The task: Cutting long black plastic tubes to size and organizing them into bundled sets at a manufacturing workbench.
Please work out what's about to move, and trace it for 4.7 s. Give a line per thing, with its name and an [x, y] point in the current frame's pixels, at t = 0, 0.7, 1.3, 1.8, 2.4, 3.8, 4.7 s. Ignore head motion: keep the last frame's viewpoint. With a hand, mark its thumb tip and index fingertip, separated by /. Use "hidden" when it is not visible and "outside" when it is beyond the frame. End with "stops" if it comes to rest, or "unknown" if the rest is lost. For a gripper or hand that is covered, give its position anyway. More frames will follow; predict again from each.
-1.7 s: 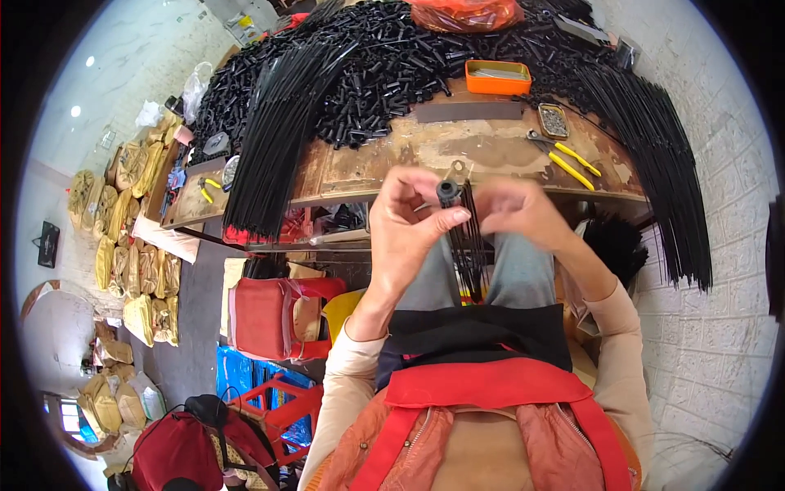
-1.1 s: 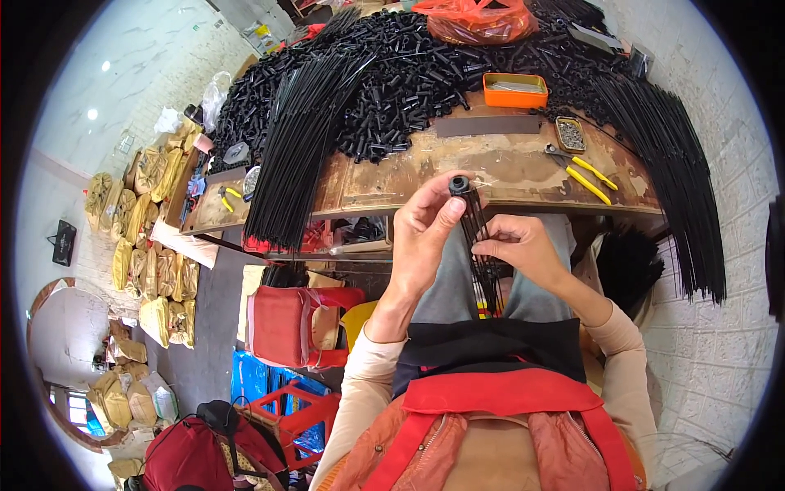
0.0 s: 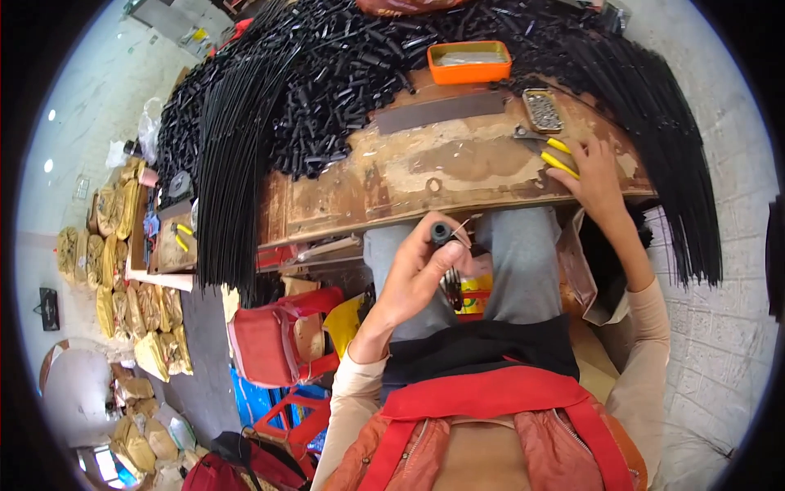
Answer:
black rib bundle with plastic hub: [448, 264] [433, 286] [429, 305] [459, 324] [440, 298] [423, 296] [435, 247]
yellow-handled cutting pliers: [548, 149] [496, 312] [473, 353] [509, 380] [491, 356] [439, 368] [533, 110]
left hand: [460, 244]/[464, 238] [455, 294]/[461, 241] [452, 313]/[458, 262] [468, 336]/[488, 302] [461, 309]/[474, 270] [398, 250]/[424, 295] [445, 234]/[456, 225]
right hand: [560, 168]/[568, 142] [518, 267]/[490, 231] [510, 276]/[480, 249] [519, 378]/[515, 336] [535, 311]/[528, 276] [474, 334]/[484, 353] [556, 114]/[551, 106]

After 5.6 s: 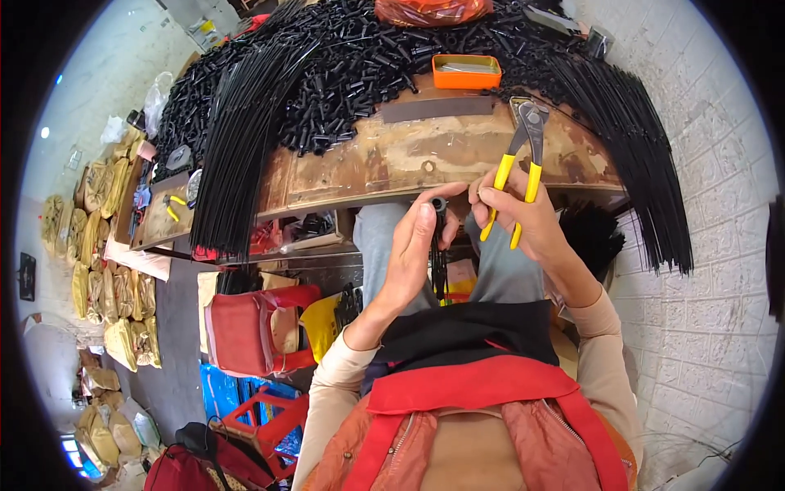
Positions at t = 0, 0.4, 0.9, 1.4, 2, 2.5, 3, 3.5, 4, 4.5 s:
black rib bundle with plastic hub: [439, 245] [451, 253] [456, 248] [457, 248] [455, 247] [456, 246] [454, 244] [455, 239] stops
yellow-handled cutting pliers: [520, 162] [542, 206] [535, 223] [525, 236] [533, 219] [539, 224] [539, 217] [538, 215] [539, 221] [546, 209]
left hand: [426, 203]/[457, 188] [445, 213]/[477, 198] [449, 213]/[487, 204] [454, 217]/[486, 203] [449, 215]/[484, 204] [452, 215]/[486, 203] [448, 214]/[484, 201] [450, 211]/[484, 198] stops
right hand: [486, 195]/[484, 190] [484, 233]/[494, 220] [488, 232]/[496, 217] [489, 231]/[491, 220] [486, 230]/[492, 219] [485, 231]/[494, 217] [484, 229]/[490, 216] stops

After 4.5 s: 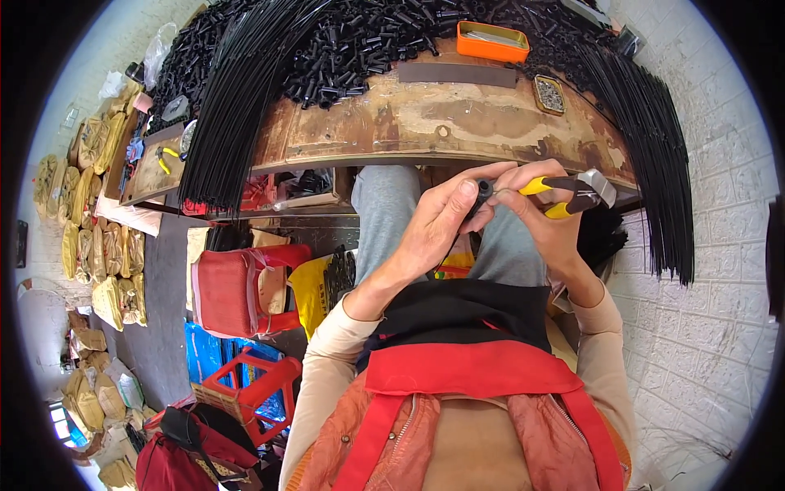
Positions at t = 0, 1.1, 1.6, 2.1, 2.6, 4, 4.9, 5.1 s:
black rib bundle with plastic hub: [476, 206] [454, 198] [469, 206] [461, 210] [461, 211] hidden hidden hidden
yellow-handled cutting pliers: [570, 193] [514, 170] [529, 231] [524, 232] [521, 238] [597, 150] stops
bunch of long black ribs: hidden hidden hidden hidden hidden hidden [659, 59] [614, 17]
left hand: [475, 180]/[507, 171] [441, 162]/[483, 155] [465, 174]/[490, 200] [458, 172]/[484, 200] [460, 182]/[477, 212] [338, 238]/[340, 237] [354, 248]/[356, 234] [423, 192]/[436, 181]
right hand: [502, 198]/[515, 186] [504, 204]/[513, 196] [533, 245]/[517, 210] [530, 247]/[513, 218] [521, 256]/[522, 267] [640, 143]/[647, 143] [643, 37]/[651, 49] outside

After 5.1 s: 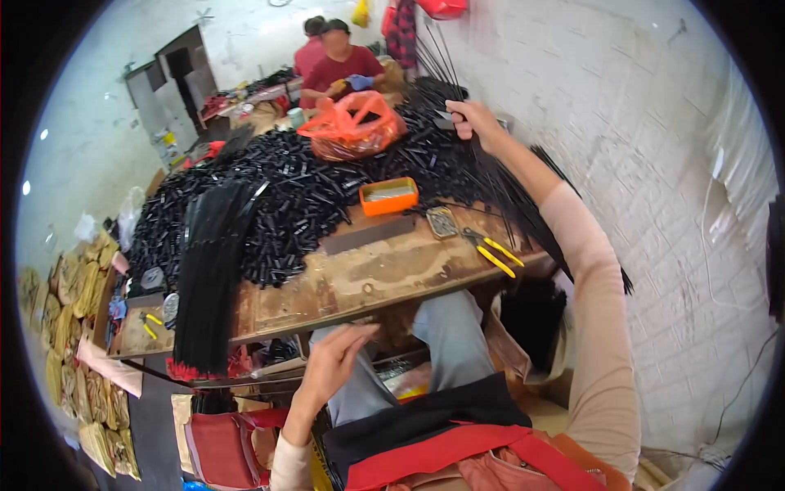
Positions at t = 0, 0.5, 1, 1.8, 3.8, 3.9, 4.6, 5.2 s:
bunch of long black ribs: [469, 129] [328, 229] [344, 289] [368, 292] [379, 284] [379, 282] [369, 257] [367, 259]
left hand: [362, 339]/[370, 329] [344, 273]/[364, 274] [353, 308]/[374, 301] [373, 303]/[391, 294] [356, 287]/[360, 272] [359, 295]/[364, 278] [375, 299]/[376, 274] [369, 269]/[360, 240]
right hand: [451, 105]/[454, 113] [370, 162]/[367, 177] [355, 275]/[351, 279] [467, 169]/[467, 203] [380, 310]/[373, 307] [380, 311]/[372, 307] [390, 219]/[387, 217] [387, 210]/[377, 202]

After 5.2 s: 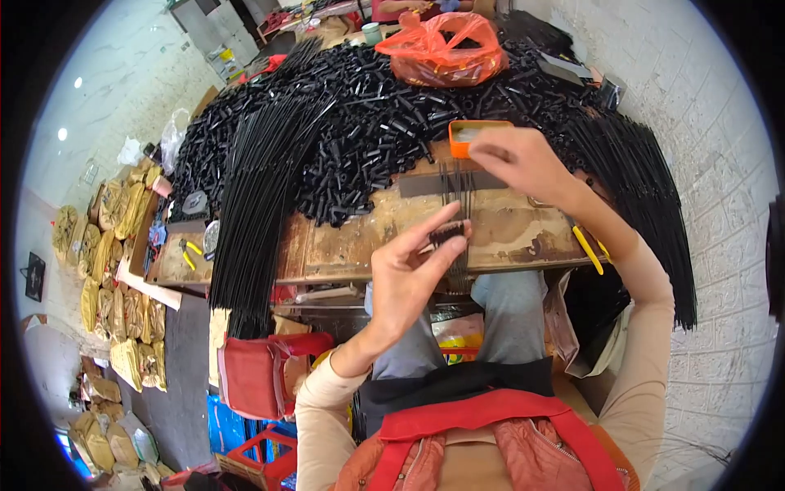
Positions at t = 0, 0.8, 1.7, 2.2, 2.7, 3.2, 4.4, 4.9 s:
thin metal wire: hidden [468, 219] [481, 224] [430, 232] [435, 255] [446, 309] stops
left hand: [455, 243]/[450, 203] [453, 237]/[457, 217] [461, 237]/[466, 215] [462, 272]/[463, 234] [467, 280]/[478, 237] [452, 264]/[478, 237] [462, 268]/[477, 237] [462, 268]/[478, 237]
right hand: [484, 164]/[474, 152] [509, 243]/[475, 217] [532, 233]/[513, 209] [517, 216]/[502, 201] [486, 136]/[484, 133] [490, 145]/[482, 138] [486, 176]/[469, 163] [488, 175]/[471, 162]

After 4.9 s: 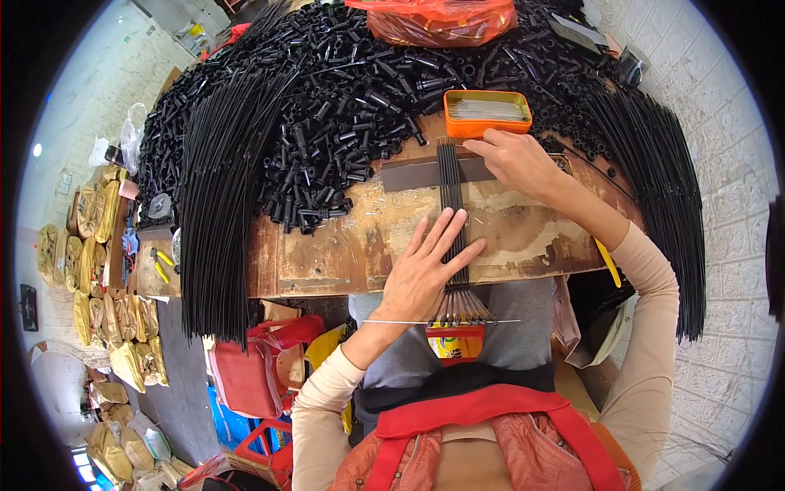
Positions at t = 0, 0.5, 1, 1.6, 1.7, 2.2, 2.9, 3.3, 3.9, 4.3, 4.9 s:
bunch of long black ribs: [454, 237] [451, 237] [447, 240] [446, 242] [446, 242] [449, 240] [455, 234] [442, 299] [445, 300] hidden hidden
thin metal wire: [442, 322] [424, 327] [399, 338] [398, 335] [398, 335] [418, 331] [448, 313] [410, 438] [395, 436] hidden hidden
right hand: [492, 160]/[472, 144] [488, 159]/[468, 145] [482, 161]/[470, 148] [481, 159]/[468, 147] [480, 155]/[468, 144] [471, 144]/[471, 140] [479, 106]/[479, 101] [491, 104]/[491, 100] [479, 159]/[463, 153] [462, 152]/[456, 148] [458, 154]/[457, 149]

